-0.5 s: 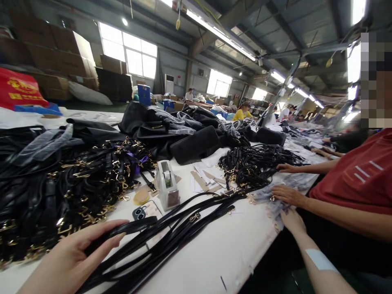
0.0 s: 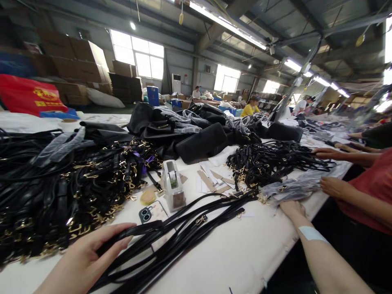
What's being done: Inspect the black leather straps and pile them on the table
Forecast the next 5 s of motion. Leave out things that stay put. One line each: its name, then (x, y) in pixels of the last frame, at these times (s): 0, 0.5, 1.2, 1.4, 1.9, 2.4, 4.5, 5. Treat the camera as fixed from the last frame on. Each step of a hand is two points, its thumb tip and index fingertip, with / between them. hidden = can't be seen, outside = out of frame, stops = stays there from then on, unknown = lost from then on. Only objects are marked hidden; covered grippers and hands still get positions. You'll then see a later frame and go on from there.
long black leather strap: (136, 230) (121, 237) (102, 245) (105, 246) (98, 256) (98, 252) hidden hidden
left hand: (130, 238)/(133, 227) (118, 242)/(131, 231) (100, 255)/(101, 244) (112, 255)/(111, 246) (105, 269)/(111, 244) (92, 271)/(99, 252) (25, 232)/(25, 237) outside

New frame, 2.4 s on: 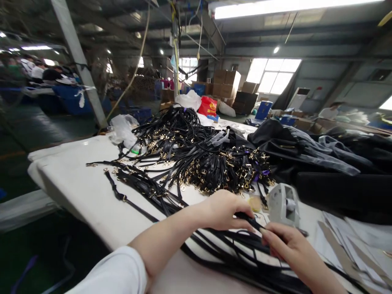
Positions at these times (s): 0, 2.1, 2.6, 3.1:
left hand: (255, 235)/(254, 224) (210, 177)/(207, 179) (180, 171)/(176, 168) (222, 172)/(218, 182)

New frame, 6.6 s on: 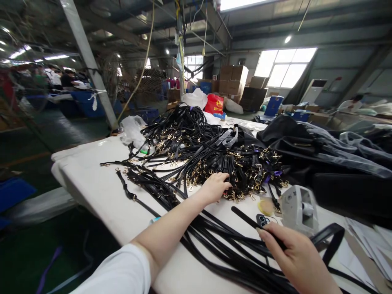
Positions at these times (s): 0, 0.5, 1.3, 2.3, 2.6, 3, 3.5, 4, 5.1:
long black leather strap: (257, 228) (273, 216) (268, 222) (248, 219) (251, 233) (289, 227) (280, 226) (279, 224) (274, 231)
short black strap with gold buckle: hidden (233, 177) (249, 201) (256, 227) (256, 227) (256, 228) (253, 222) stops
left hand: (224, 189)/(231, 188) (231, 181)/(234, 176) (254, 207)/(264, 196) (268, 231)/(266, 232) unknown
right hand: (260, 232)/(264, 245) (276, 223)/(276, 231) (272, 227)/(264, 237) (273, 222)/(266, 237) (255, 233)/(251, 207) (318, 217)/(295, 212) (281, 220)/(267, 214) (271, 224)/(265, 213) (272, 231)/(261, 217)

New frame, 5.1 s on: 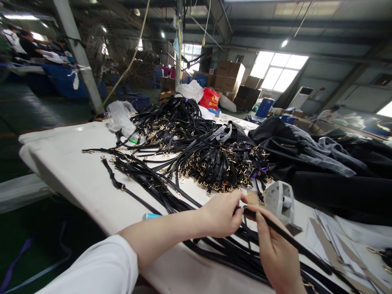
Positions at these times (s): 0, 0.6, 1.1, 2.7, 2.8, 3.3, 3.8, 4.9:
long black leather strap: (260, 219) (257, 221) (269, 222) (262, 221) (260, 217) (251, 224) (261, 227) (253, 223)
left hand: (240, 212)/(247, 205) (241, 218)/(247, 209) (257, 225)/(253, 215) (253, 202)/(259, 198) (246, 191)/(252, 188) (257, 232)/(258, 201) (241, 228)/(239, 221) (263, 238)/(258, 227)
right hand: (259, 218)/(250, 207) (251, 218)/(246, 210) (309, 220)/(283, 206) (255, 221)/(254, 216) (260, 222)/(261, 218) (251, 232)/(241, 216) (277, 224)/(283, 247) (258, 221)/(257, 238)

